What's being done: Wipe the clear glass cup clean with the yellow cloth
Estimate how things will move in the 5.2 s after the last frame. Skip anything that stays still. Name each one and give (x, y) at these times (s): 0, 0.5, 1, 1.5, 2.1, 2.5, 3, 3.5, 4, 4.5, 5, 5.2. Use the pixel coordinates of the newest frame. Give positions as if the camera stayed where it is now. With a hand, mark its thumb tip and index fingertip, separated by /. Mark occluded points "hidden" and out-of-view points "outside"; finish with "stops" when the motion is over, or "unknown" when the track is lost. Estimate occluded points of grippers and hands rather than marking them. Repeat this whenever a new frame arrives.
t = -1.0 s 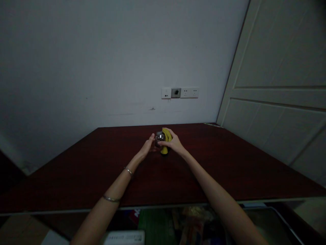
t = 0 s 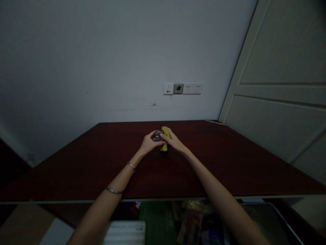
left hand: (164, 143)/(160, 132) (167, 145)/(163, 132) (167, 145)/(162, 133) (167, 144)/(161, 133) (168, 146)/(163, 133) (166, 143)/(163, 133) (164, 143)/(162, 134) (164, 143)/(161, 133) (166, 139)/(161, 131) (166, 141)/(162, 131) (165, 138)/(163, 133) (161, 134)/(162, 136)
right hand: (162, 136)/(162, 127) (167, 129)/(163, 128) (166, 130)/(163, 129) (165, 132)/(162, 130) (165, 131)/(162, 129) (161, 137)/(158, 133) (160, 139)/(157, 135) (160, 140)/(157, 137) (165, 133)/(161, 130) (165, 133)/(162, 130) (167, 130)/(164, 126) (163, 142)/(161, 126)

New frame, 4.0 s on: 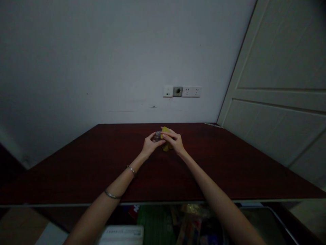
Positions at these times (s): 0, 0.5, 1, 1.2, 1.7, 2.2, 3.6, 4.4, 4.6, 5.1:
left hand: (165, 141)/(160, 133) (166, 143)/(161, 133) (164, 141)/(162, 135) (160, 136)/(161, 138) (158, 136)/(161, 138) (165, 147)/(161, 134) (167, 150)/(163, 134) (167, 147)/(162, 135) (165, 143)/(163, 137) (166, 143)/(164, 138)
right hand: (164, 136)/(161, 133) (164, 135)/(161, 132) (166, 132)/(163, 128) (162, 144)/(160, 128) (163, 137)/(164, 126) (162, 135)/(162, 127) (164, 134)/(161, 130) stops

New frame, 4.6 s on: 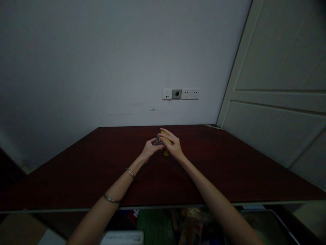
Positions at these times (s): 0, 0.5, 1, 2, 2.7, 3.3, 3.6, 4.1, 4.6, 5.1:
left hand: (165, 146)/(163, 139) (165, 146)/(164, 140) (165, 147)/(163, 142) (166, 146)/(164, 141) (159, 140)/(163, 142) (154, 136)/(162, 142) (152, 135)/(161, 144) (150, 134)/(161, 146) stops
right hand: (162, 139)/(159, 134) (164, 137)/(161, 133) (160, 142)/(156, 139) (164, 138)/(160, 137) (165, 135)/(165, 130) (162, 139)/(160, 132) (164, 138)/(159, 132) (164, 139)/(158, 134) (171, 146)/(163, 141) (172, 152)/(164, 147)

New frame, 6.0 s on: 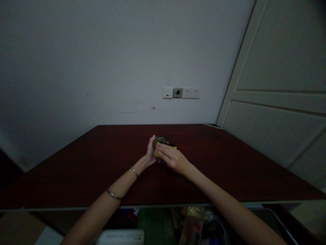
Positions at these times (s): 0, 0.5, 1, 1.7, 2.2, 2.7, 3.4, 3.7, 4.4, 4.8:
clear glass cup: (160, 144) (159, 140) (158, 137) (159, 137) (159, 143) (160, 140) (158, 137) stops
yellow cloth: (160, 149) (157, 141) (160, 129) (160, 143) (157, 138) (171, 142) (170, 146) (168, 144) (162, 145) (159, 146)
right hand: (161, 157)/(156, 152) (156, 148)/(150, 142) (162, 135)/(157, 130) (160, 150)/(155, 146) (159, 141)/(155, 135) (169, 134)/(165, 131) (171, 144)/(167, 139) (170, 148)/(165, 142) (163, 152)/(158, 149) (160, 153)/(155, 150)

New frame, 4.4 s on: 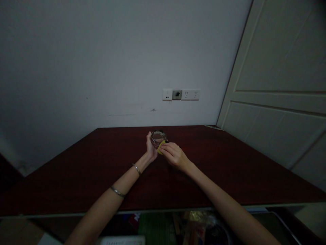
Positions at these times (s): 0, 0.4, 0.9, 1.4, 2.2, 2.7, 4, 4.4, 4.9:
clear glass cup: (158, 140) (159, 139) (162, 140) (163, 143) (163, 144) (160, 140) (167, 140) (167, 141) (166, 146)
yellow cloth: (161, 148) (159, 149) (159, 148) (163, 147) (176, 150) (170, 154) (163, 154) (165, 155) (172, 152)
left hand: (151, 133)/(163, 137) (151, 133)/(161, 138) (159, 135)/(163, 142) (161, 139)/(163, 139) (156, 135)/(169, 142) (151, 133)/(165, 142) (162, 135)/(167, 143) (162, 136)/(166, 143) (164, 140)/(169, 145)
right hand: (163, 155)/(158, 152) (160, 155)/(155, 153) (160, 155)/(154, 152) (166, 148)/(158, 144) (175, 138)/(173, 136) (171, 149)/(168, 145) (163, 155)/(156, 151) (164, 152)/(158, 148) (172, 145)/(164, 141)

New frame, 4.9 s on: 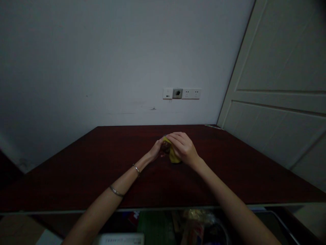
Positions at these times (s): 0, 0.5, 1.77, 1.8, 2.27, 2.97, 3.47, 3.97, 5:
clear glass cup: (166, 145) (164, 143) (160, 138) (160, 138) (161, 142) (161, 143) (162, 140) (161, 139) (160, 140)
yellow cloth: (173, 151) (177, 151) (173, 149) (174, 146) (164, 137) (163, 134) (161, 140) stops
left hand: (164, 139)/(169, 144) (158, 134)/(169, 142) (151, 130)/(166, 140) (151, 130)/(166, 141) (157, 132)/(163, 145) (156, 133)/(163, 144) stops
right hand: (172, 144)/(164, 139) (178, 142)/(173, 136) (174, 145)/(168, 139) (175, 143)/(169, 136) (166, 146)/(161, 135) (163, 143)/(156, 135) (162, 148)/(155, 141) stops

